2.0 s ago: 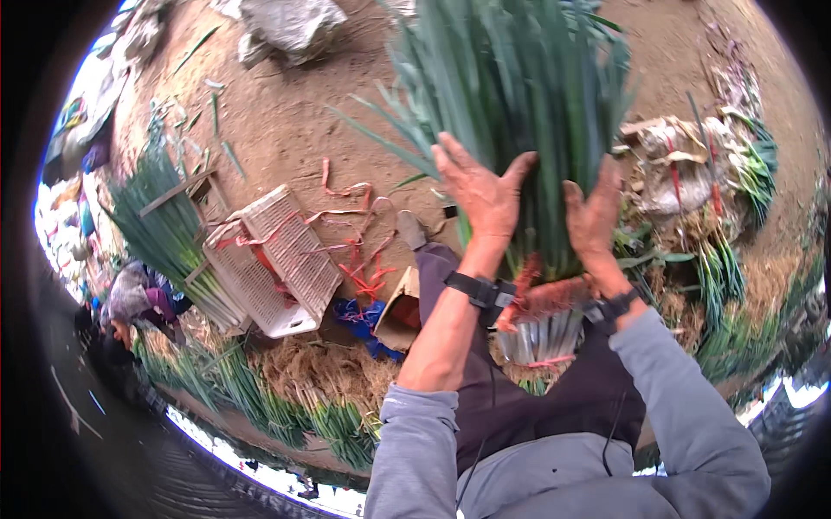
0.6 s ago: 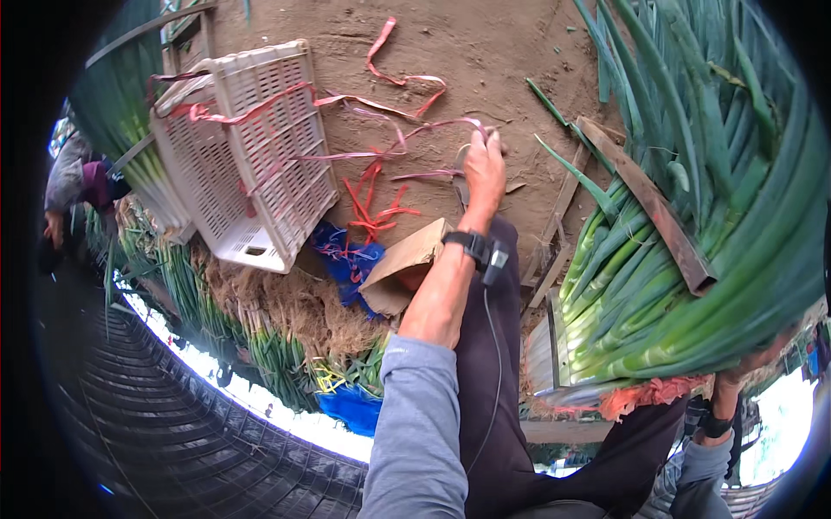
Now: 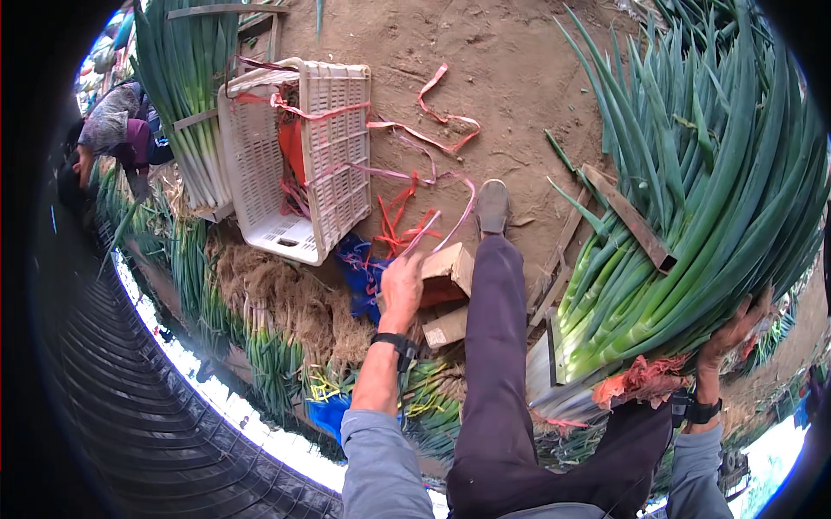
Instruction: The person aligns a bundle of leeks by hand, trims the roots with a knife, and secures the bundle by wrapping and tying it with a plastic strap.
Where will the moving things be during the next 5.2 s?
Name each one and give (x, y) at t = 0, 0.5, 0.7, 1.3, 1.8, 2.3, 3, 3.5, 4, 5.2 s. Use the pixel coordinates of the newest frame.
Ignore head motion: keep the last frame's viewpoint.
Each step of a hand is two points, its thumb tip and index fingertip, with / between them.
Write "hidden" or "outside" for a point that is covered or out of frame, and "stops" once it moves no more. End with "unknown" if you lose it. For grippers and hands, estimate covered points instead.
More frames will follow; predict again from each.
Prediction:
large bundle of leeks: (695, 247) (692, 236) (710, 243) (707, 243) (692, 275) stops
pink-red plastic strap: (390, 126) (390, 126) (390, 126) (465, 165) (469, 154) (496, 185) (509, 168) (510, 166) (505, 160) (518, 181)
left hand: (418, 264)/(422, 257) (409, 191)/(393, 181) (356, 123)/(353, 136) (378, 111)/(393, 103) (435, 195)/(438, 196) (574, 198)/(583, 215) (600, 192)/(594, 195) (553, 240)/(542, 242) (577, 208)/(574, 204) (570, 190)/(567, 188)
right hand: (750, 301)/(768, 285) (750, 308)/(771, 291) (744, 315)/(767, 300) (744, 301)/(766, 285) (756, 354)/(783, 334) (704, 340)/(697, 334) (721, 339)/(715, 334) (708, 329)/(702, 325) (695, 275)/(689, 270) (695, 270)/(689, 266)

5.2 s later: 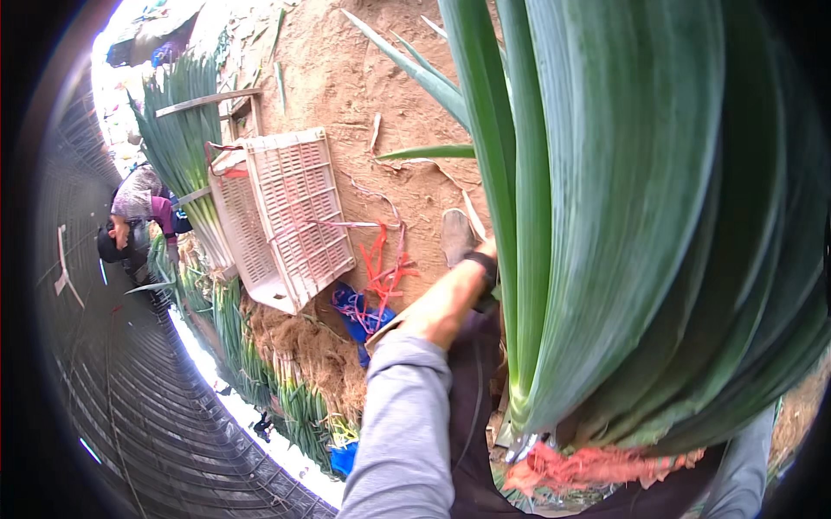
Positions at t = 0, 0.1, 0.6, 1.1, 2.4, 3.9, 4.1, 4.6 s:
pink-red plastic strap: (467, 205) (442, 193) (531, 232) (796, 400) hidden (717, 362) (752, 358) (731, 325)
press bar wrapped in orange mesh: (600, 467) (600, 467) (600, 467) (600, 467) (600, 467) (600, 467) (618, 448) (619, 448)
left hand: (517, 198)/(520, 197) (514, 211)/(517, 210) (506, 229)/(512, 248) (462, 299)/(479, 317) (469, 434)/(497, 405) (713, 353)/(732, 341) (728, 350)/(738, 350) (713, 317)/(706, 318)
right hand: (729, 261)/(721, 258) (738, 275)/(729, 273) (798, 323)/(789, 332) (792, 409)/(774, 411) unknown

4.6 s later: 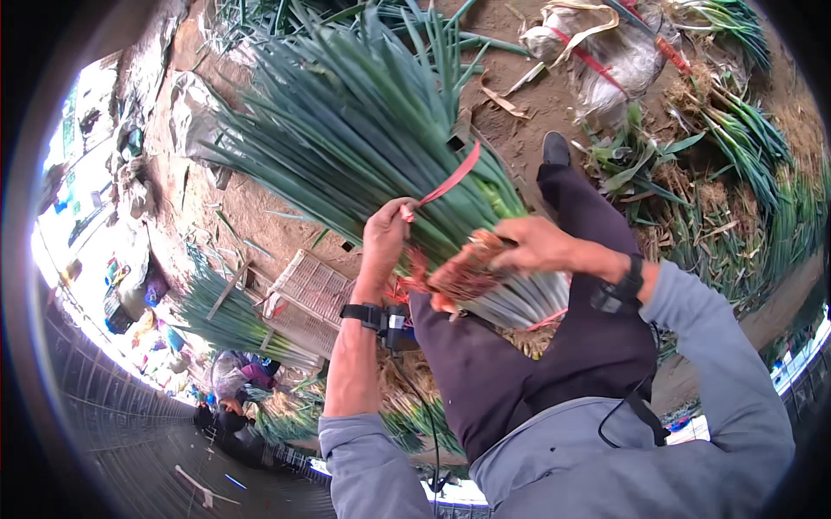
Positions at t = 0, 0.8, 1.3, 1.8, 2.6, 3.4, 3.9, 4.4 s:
pink-red plastic strap: (444, 186) (448, 182) (444, 189) (435, 184) (424, 194) (429, 188) stops
press bar wrapped in orange mesh: (465, 269) (443, 246) (450, 226) (414, 222) stops
right hand: (501, 265)/(498, 248) (474, 238)/(485, 212) (466, 225)/(486, 197) (431, 206)/(458, 195) (423, 203)/(428, 225) (427, 204)/(419, 195) (412, 216)/(433, 225) (432, 214)/(459, 222)

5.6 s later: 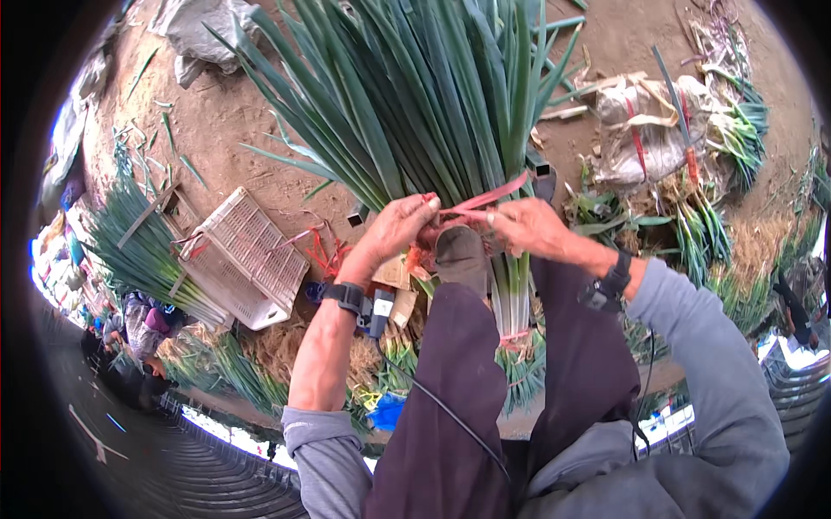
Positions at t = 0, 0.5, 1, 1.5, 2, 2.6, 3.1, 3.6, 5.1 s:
pink-red plastic strap: (474, 202) (465, 197) (465, 201) (468, 203) (446, 208) (424, 201) (423, 182) (424, 181) (433, 206)
left hand: (435, 201)/(432, 226) (435, 194)/(425, 216) (432, 205)/(428, 225) (428, 202)/(432, 216) (436, 207)/(439, 210) (427, 210)/(432, 212) (426, 210)/(428, 209) stops
right hand: (490, 219)/(508, 236) (497, 204)/(513, 228) (500, 227)/(519, 236) (451, 262)/(472, 261) (417, 171)/(444, 182) (443, 212)/(437, 206) (442, 214)/(437, 208) (446, 206)/(439, 199) (455, 209)/(451, 205)

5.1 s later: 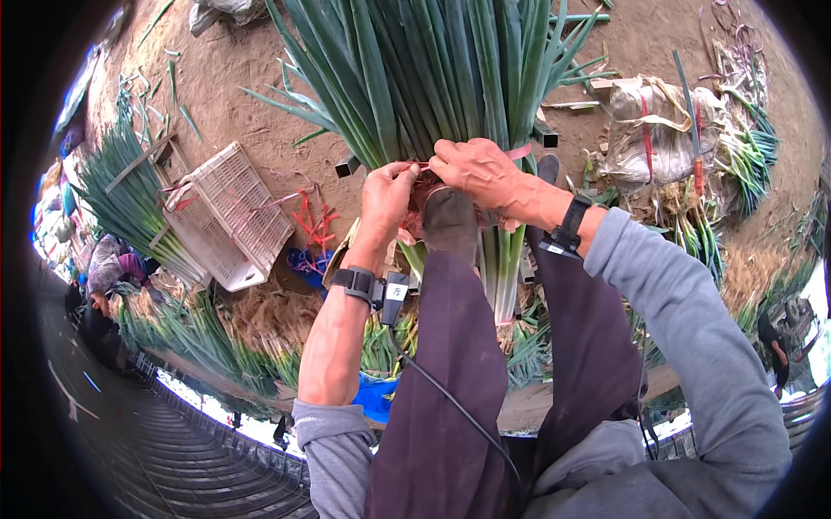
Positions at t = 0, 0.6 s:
pink-red plastic strap: (426, 166) (489, 171)
left hand: (414, 166)/(418, 169) (382, 89)/(398, 83)
right hand: (449, 174)/(446, 168) (542, 210)/(548, 205)

